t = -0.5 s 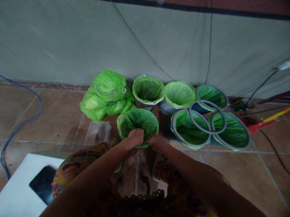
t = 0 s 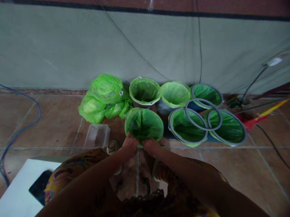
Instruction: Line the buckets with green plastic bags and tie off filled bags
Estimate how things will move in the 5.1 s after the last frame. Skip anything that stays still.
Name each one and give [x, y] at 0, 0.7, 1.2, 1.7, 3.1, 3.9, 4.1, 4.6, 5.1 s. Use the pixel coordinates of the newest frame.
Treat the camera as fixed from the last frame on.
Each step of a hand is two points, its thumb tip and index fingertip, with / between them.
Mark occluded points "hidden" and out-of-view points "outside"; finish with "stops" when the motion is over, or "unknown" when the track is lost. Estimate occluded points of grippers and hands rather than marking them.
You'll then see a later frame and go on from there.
bucket lined with a green plastic bag: [144, 127] [146, 129] [147, 129] [143, 130] [143, 130] [143, 130] [142, 130] stops
left hand: [135, 144]/[136, 146] [145, 153]/[146, 152] [142, 153]/[143, 152] unknown
right hand: [145, 148]/[142, 146] [156, 148]/[153, 149] unknown

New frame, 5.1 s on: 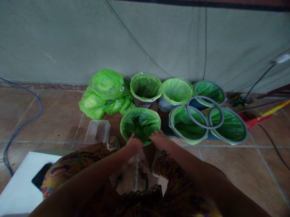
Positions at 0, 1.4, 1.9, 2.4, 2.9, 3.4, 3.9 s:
left hand: [139, 146]/[139, 148] [134, 145]/[135, 145] [144, 148]/[145, 147] [133, 143]/[134, 143] [142, 142]/[144, 143] [140, 141]/[140, 138] [144, 144]/[142, 143]
right hand: [154, 141]/[151, 141] [154, 142]/[151, 142] [161, 131]/[157, 129] [158, 130]/[159, 131] [153, 135]/[151, 134] [154, 132]/[152, 130] [151, 139]/[149, 139]

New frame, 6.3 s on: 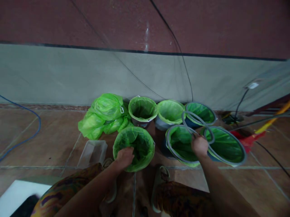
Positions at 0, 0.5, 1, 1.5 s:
gray plastic rim ring: [198, 127] [123, 142] [136, 151] [132, 149]
left hand: [133, 155]/[133, 151] [111, 122]/[111, 124] [121, 133]/[124, 136] [117, 135]/[118, 134]
right hand: [193, 136]/[192, 134] [143, 166]/[137, 158] [159, 153]/[161, 150] [153, 149]/[154, 148]

